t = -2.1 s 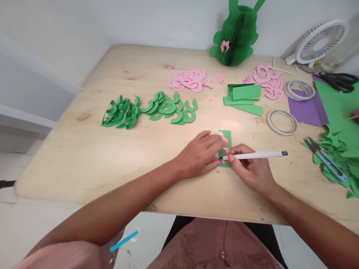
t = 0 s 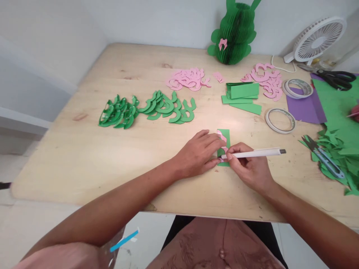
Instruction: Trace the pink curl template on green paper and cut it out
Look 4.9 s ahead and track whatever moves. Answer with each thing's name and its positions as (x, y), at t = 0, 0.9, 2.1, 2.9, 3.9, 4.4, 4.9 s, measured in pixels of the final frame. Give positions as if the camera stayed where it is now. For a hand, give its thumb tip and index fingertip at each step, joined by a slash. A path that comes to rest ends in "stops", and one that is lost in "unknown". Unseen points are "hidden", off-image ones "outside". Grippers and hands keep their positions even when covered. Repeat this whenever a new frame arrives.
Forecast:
white pen: (252, 154) (256, 153) (259, 152) stops
right hand: (228, 155)/(228, 158) (231, 155)/(231, 160) (234, 153)/(235, 158) stops

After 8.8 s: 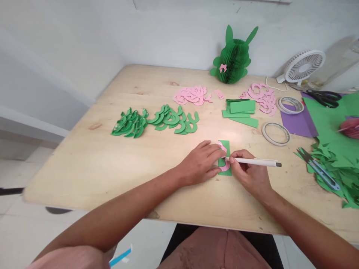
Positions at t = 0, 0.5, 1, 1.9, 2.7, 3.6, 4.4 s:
white pen: (252, 161) (250, 162) (248, 162) (251, 163) (244, 168) (246, 167) (249, 146)
right hand: (231, 159)/(230, 162) (229, 159)/(228, 161) (228, 160)/(226, 160) (234, 157)/(227, 149) (233, 156)/(224, 150) (233, 155)/(225, 149) (230, 144)/(229, 146)

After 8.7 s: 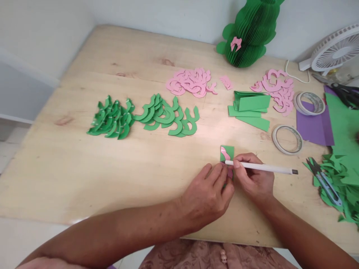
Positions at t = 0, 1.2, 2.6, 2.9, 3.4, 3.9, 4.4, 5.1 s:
right hand: (234, 162)/(233, 166) (235, 162)/(233, 165) (235, 159)/(233, 158) stops

